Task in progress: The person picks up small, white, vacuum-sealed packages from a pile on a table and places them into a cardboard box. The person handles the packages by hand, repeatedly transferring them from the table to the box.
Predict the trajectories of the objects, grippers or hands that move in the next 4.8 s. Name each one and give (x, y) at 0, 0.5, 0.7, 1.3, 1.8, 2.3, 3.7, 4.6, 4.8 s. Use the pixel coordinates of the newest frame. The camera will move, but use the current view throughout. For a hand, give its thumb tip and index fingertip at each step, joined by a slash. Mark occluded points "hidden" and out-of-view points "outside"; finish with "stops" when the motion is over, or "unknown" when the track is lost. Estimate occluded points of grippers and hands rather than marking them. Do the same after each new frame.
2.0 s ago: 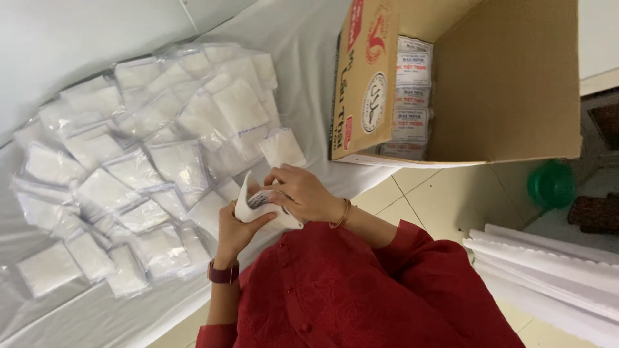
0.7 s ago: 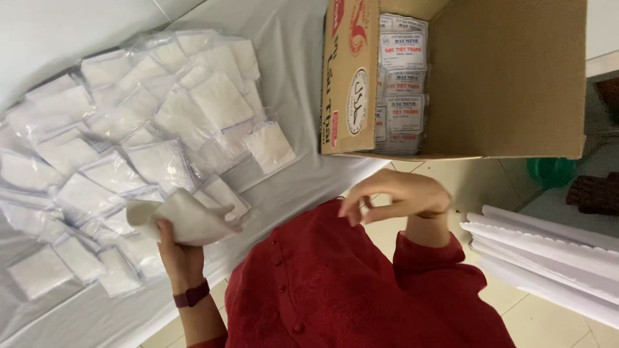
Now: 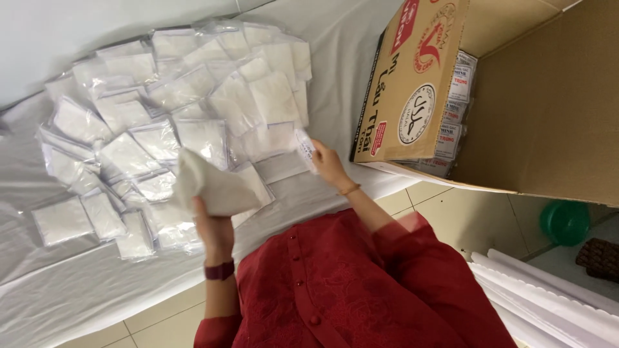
white wiping cloth: (211, 189) (288, 163) (278, 167) (229, 178) (222, 183) (205, 194) (284, 164) (270, 186) (270, 192)
sealed white gauze packet: (306, 150) (299, 207) (299, 207) (379, 202) (462, 136) stops
sealed white gauze packet: hidden (300, 122) (300, 122) (300, 122) (300, 122) (300, 122) hidden (288, 208) (278, 172)
left hand: (199, 197)/(204, 183) (285, 171)/(276, 145) (289, 191)/(285, 177) (242, 179)/(233, 171) (230, 182)/(222, 170) (195, 200)/(192, 183) (284, 176)/(255, 144) (263, 183)/(269, 172) (278, 192)/(270, 176)
right hand: (312, 154)/(306, 137) (302, 185)/(291, 177) (299, 185)/(294, 172) (422, 193)/(418, 180) (537, 128)/(558, 106) (339, 203)/(328, 196) (288, 184)/(282, 166) (289, 196)/(283, 174) (285, 213)/(287, 190)

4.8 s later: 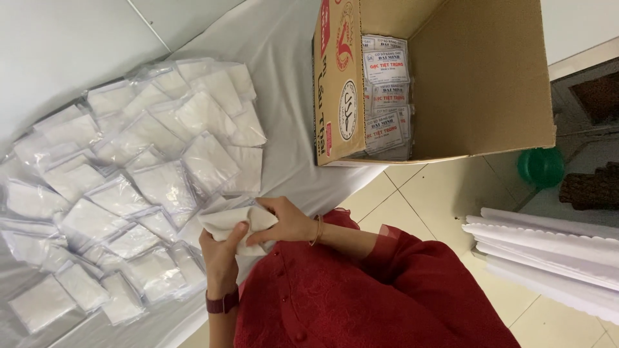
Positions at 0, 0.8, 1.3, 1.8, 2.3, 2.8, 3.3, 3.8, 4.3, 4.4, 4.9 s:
white wiping cloth: (235, 225) (209, 225) (198, 229) (188, 230) (184, 236) (152, 238) (156, 253) (181, 227) (168, 240) (166, 242) (175, 237)
sealed white gauze packet: (232, 206) (383, 152) (388, 58) stops
sealed white gauze packet: (210, 162) (210, 162) (210, 162) (210, 162) (210, 162) (210, 162) (213, 175) (214, 179) (230, 179) (230, 181) (232, 188)
left hand: (242, 224)/(231, 210) (207, 228)/(196, 217) (192, 229)/(187, 220) (177, 233)/(175, 223) (174, 239)/(172, 229) (146, 251)/(152, 241) (136, 274)/(146, 251) (157, 244)/(172, 225) (141, 264)/(155, 240) (140, 265)/(154, 240) (159, 257)/(166, 239)
right hand: (250, 243)/(248, 220) (398, 163)/(393, 144) (413, 50)/(416, 43) (381, 86)/(375, 78) (384, 142)/(378, 123) (333, 235)/(319, 230) (232, 197)/(202, 178) (232, 210)/(207, 185) (244, 203)/(220, 188) (241, 197)/(220, 190) (249, 174)/(242, 174)

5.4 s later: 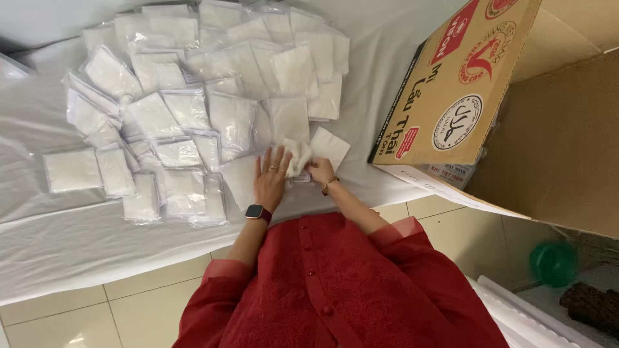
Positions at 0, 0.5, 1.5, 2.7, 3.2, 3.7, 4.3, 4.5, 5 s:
white wiping cloth: (295, 155) (309, 168) (279, 167) (246, 166) (316, 159) (272, 143) (325, 163) stops
sealed white gauze packet: (300, 174) (350, 174) (535, 172) (477, 158) (477, 158) (477, 158) (477, 158) (477, 158) hidden
sealed white gauze packet: (330, 148) (330, 148) (330, 148) (313, 160) (318, 170) (327, 163) (343, 186) (394, 216) (526, 148)
left hand: (280, 176)/(291, 155) (310, 186)/(308, 153) (292, 176)/(283, 161) (242, 169)/(238, 157) (305, 177)/(321, 158) (276, 171)/(275, 140) (304, 179)/(323, 159) stops
right hand: (303, 166)/(305, 166) (314, 179)/(314, 172) (567, 183)/(572, 178) (325, 164)/(322, 160) (324, 170)/(321, 171) (341, 175)/(336, 169) (351, 194)/(352, 193) (417, 213)/(417, 208) (550, 164)/(559, 160)

